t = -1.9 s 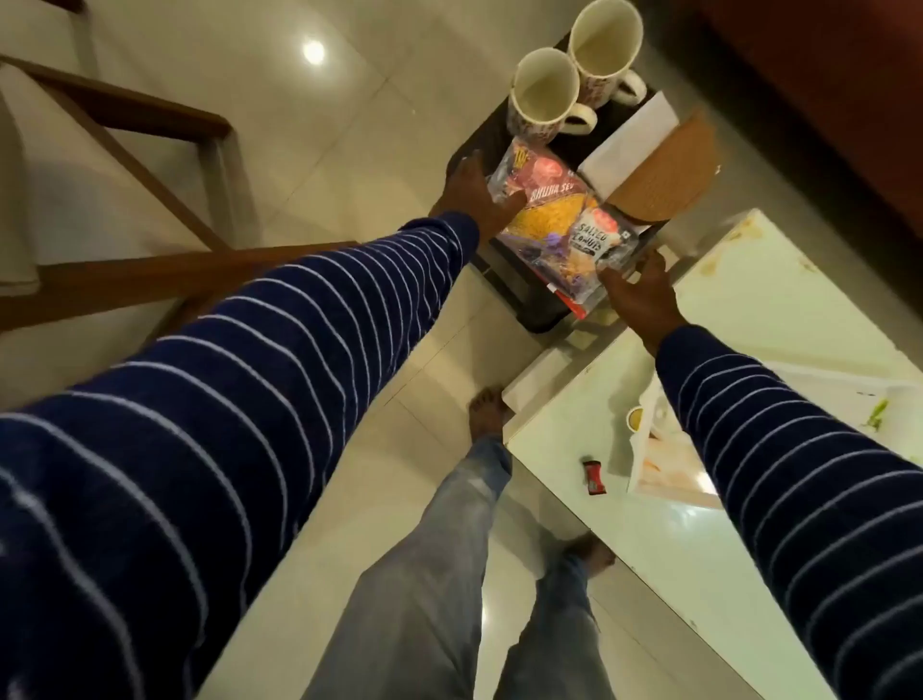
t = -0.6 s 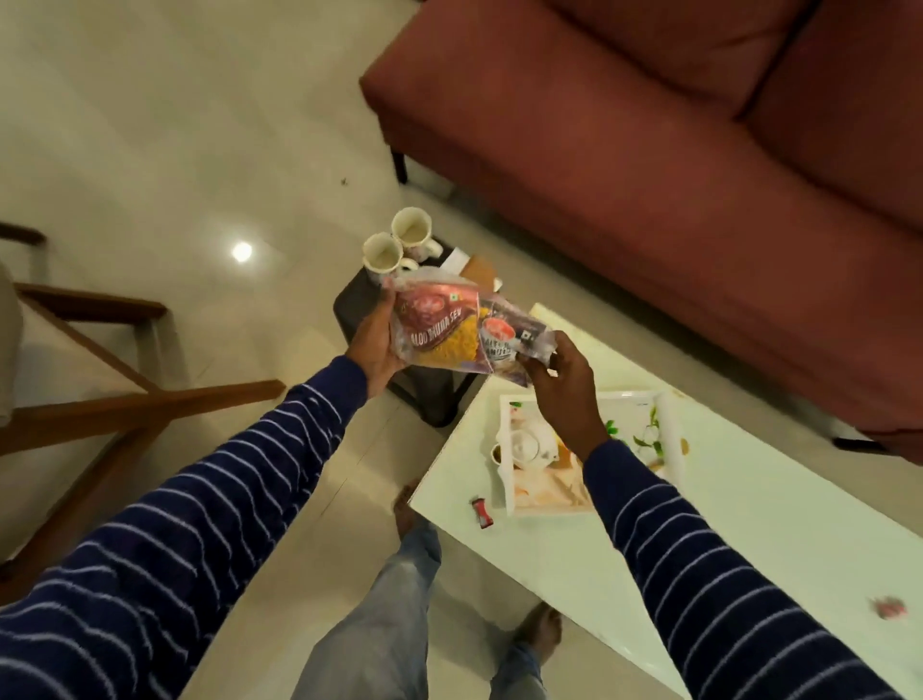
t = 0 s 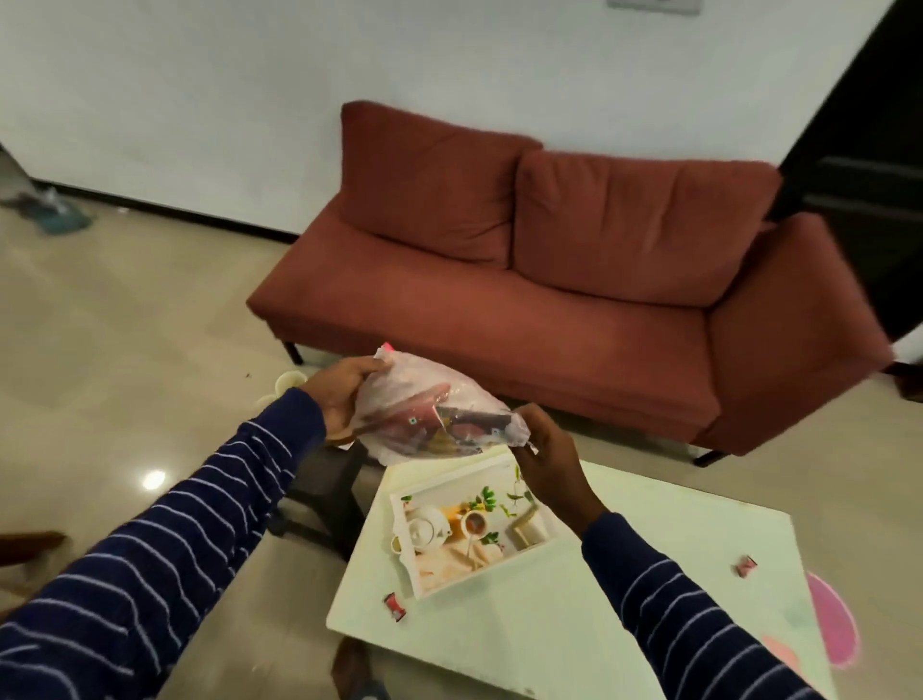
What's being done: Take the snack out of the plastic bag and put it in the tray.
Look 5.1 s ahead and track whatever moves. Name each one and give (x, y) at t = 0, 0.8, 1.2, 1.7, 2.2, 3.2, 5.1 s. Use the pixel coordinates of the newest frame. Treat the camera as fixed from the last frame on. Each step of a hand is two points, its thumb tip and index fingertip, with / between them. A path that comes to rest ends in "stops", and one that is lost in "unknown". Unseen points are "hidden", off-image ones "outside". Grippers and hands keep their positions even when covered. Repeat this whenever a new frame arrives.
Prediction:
clear plastic zip bag with red seal: (433, 410) (592, 422) (528, 393) (660, 414) (733, 467) (879, 480) (658, 425)
red and yellow aloo bhujia packet: (408, 423) (530, 483) (469, 460) (664, 481) (675, 535) (785, 593) (606, 496)
salted peanuts packet: (476, 430) (628, 512) (556, 482) (763, 468) (782, 579) outside (685, 486)
left hand: (397, 363)/(414, 371) (533, 337)/(566, 324) (451, 321)/(477, 319) (615, 347)/(594, 247) (825, 286)/(826, 239) (756, 315)/(758, 263) (609, 248)/(611, 267)
right hand: (509, 439)/(506, 431) (648, 357)/(647, 293) (635, 331)/(639, 333) (685, 303)/(698, 292) (768, 298)/(798, 295) outside (791, 390)/(741, 343)

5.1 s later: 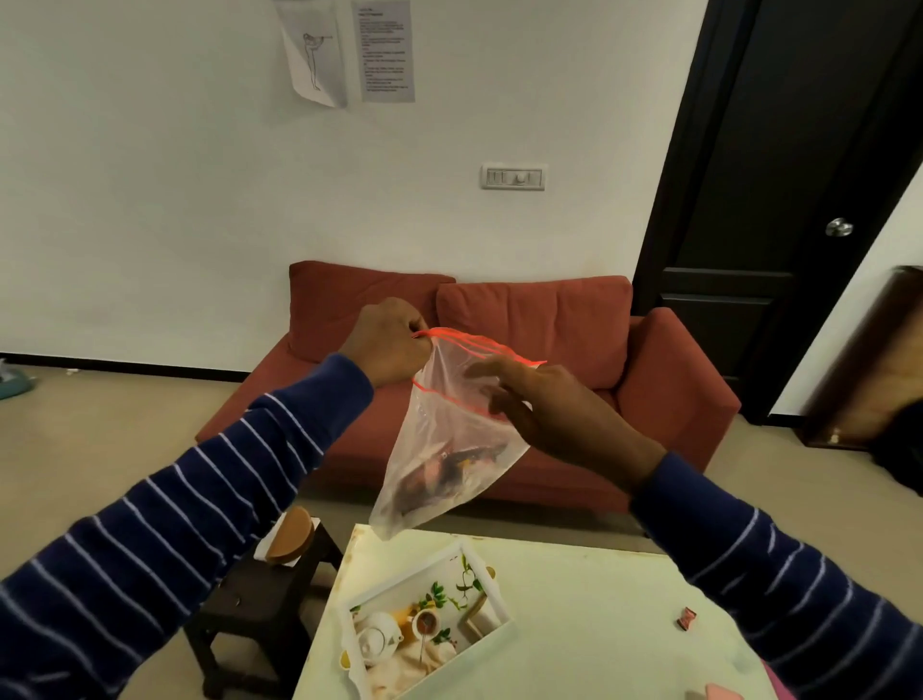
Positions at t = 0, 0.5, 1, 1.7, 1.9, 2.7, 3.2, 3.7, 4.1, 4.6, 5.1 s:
clear plastic zip bag with red seal: (451, 430) (477, 461) (450, 479) (370, 537) (348, 558) (363, 603) (372, 597) (384, 593) (401, 588) (446, 589) (417, 605)
red and yellow aloo bhujia packet: (430, 481) (446, 527) (447, 472) (447, 413) (455, 436) (462, 560) stops
salted peanuts packet: (473, 465) hidden hidden (383, 550) (358, 562) (359, 601) (366, 592) (373, 592) (391, 585) (397, 594) (403, 602)
left hand: (417, 337)/(423, 347) (463, 375)/(469, 388) (435, 394)/(442, 400) (351, 500)/(343, 515) (323, 545)/(317, 553) (337, 595)/(332, 600) (353, 589)/(348, 596) (363, 585)/(360, 589) (386, 574)/(382, 581) (429, 575)/(425, 577) (395, 589)/(389, 588)
right hand: (487, 389)/(468, 372) (449, 444)/(449, 453) (431, 441)/(420, 432) (474, 400)/(472, 398) (476, 431)/(477, 431) (475, 544)/(477, 545) (477, 548)/(482, 551) (473, 540)/(476, 540) (412, 574)/(403, 574) unknown

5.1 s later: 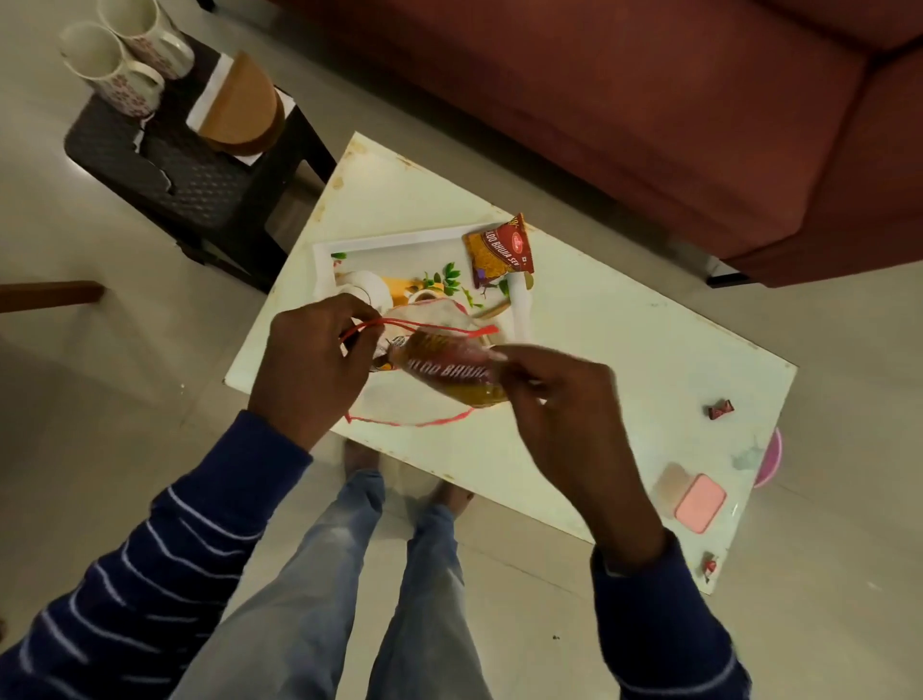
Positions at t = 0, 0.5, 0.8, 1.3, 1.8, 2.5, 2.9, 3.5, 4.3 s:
clear plastic zip bag with red seal: (415, 364) (391, 376) (390, 364) (403, 367) (430, 421) (483, 417) (475, 423) (457, 410) (414, 444)
red and yellow aloo bhujia packet: (451, 365) (536, 307) (502, 309) (510, 309) stops
salted peanuts packet: (392, 351) (379, 375) (362, 356) (378, 355) hidden hidden hidden hidden (497, 316)
left hand: (382, 327)/(372, 316) (343, 347)/(338, 347) (349, 345)/(344, 347) (375, 341)/(367, 343) (427, 391)/(418, 384) (453, 401)/(443, 396) (457, 401)/(444, 393) (437, 390)/(429, 384) (400, 435)/(394, 435)
right hand: (512, 356)/(498, 346) (567, 321)/(558, 322) (535, 320)/(529, 321) (543, 307)/(558, 301) (434, 393)/(432, 371) (428, 412)/(426, 411) (442, 412)/(445, 427) (420, 415)/(419, 421) (541, 330)/(527, 332)

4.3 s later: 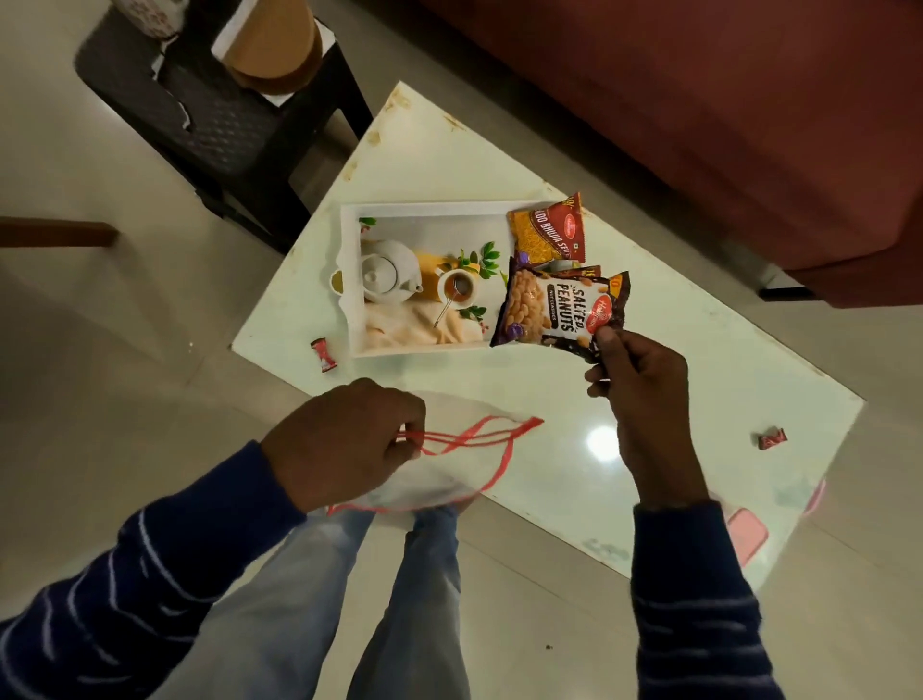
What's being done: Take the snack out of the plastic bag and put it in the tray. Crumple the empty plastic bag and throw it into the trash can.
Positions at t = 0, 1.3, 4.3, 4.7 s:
clear plastic zip bag with red seal: (440, 455) (477, 400) hidden hidden
salted peanuts packet: (557, 310) (526, 282) stops
left hand: (424, 442)/(417, 441) (452, 374)/(445, 366) unknown
right hand: (605, 333)/(587, 332) (613, 450)/(666, 336) unknown

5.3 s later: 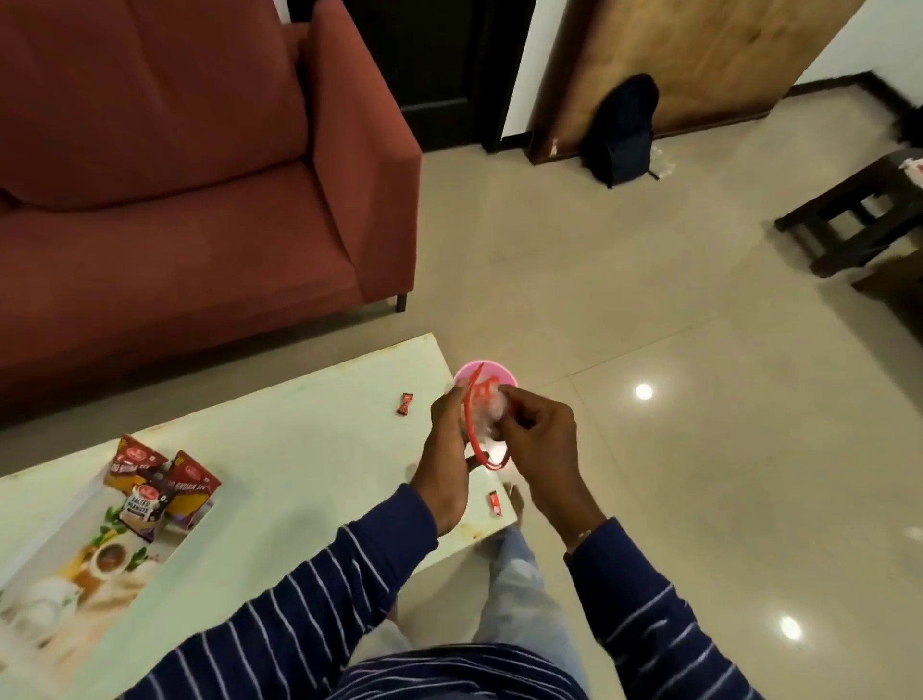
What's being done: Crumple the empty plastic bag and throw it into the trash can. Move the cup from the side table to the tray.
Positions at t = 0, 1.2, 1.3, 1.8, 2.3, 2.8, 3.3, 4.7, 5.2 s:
clear plastic zip bag with red seal: (485, 419) (493, 375) (493, 375) hidden hidden hidden hidden hidden hidden
left hand: (477, 397)/(496, 398) (504, 446)/(501, 445) (499, 447)/(497, 445) (294, 555)/(297, 552) outside outside outside outside outside
right hand: (501, 407)/(498, 386) (526, 365)/(527, 384) (525, 372)/(526, 390) (398, 421)/(392, 433) (108, 538)/(99, 550) outside outside outside outside

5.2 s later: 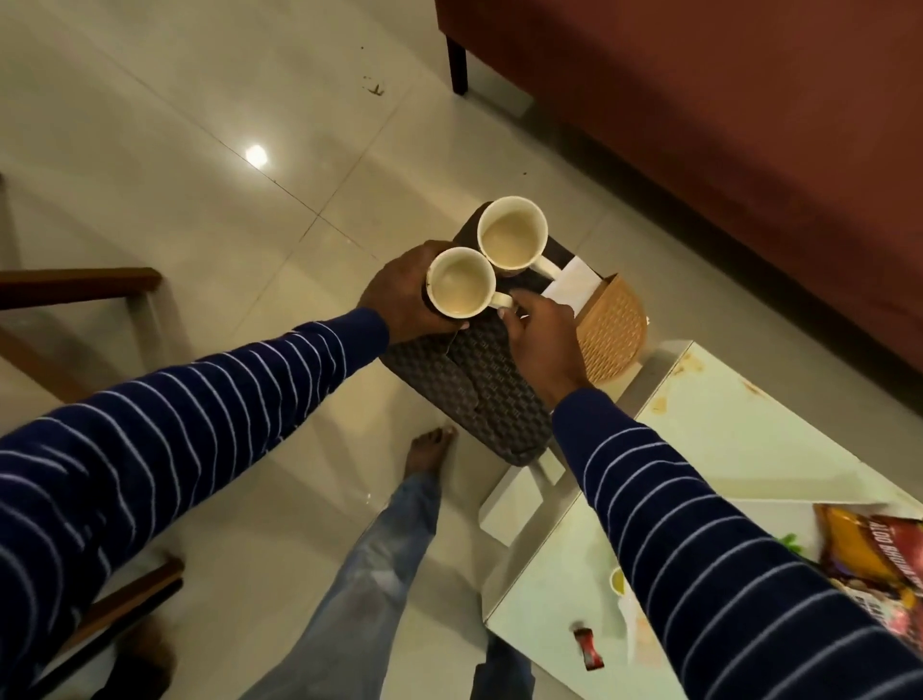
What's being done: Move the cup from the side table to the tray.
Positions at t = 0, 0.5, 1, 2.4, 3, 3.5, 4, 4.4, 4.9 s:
white patterned mug: (460, 284) (527, 441) (683, 567) (697, 559) stops
white patterned mug: (512, 235) (512, 235) (512, 235) (512, 235) (510, 239) (630, 374) outside (716, 681) (691, 656)
left hand: (470, 330)/(456, 254) (533, 498)/(553, 403) (666, 612)/(717, 549) (559, 351)/(578, 267) (509, 290)/(525, 201) (634, 434)/(674, 337) outside outside/(761, 677) (675, 686)/(733, 648)
right hand: (502, 309)/(502, 303) (567, 503)/(564, 498) (706, 640)/(700, 668) (643, 456)/(654, 429) (544, 276)/(542, 268) (680, 439)/(662, 440) outside outside outside

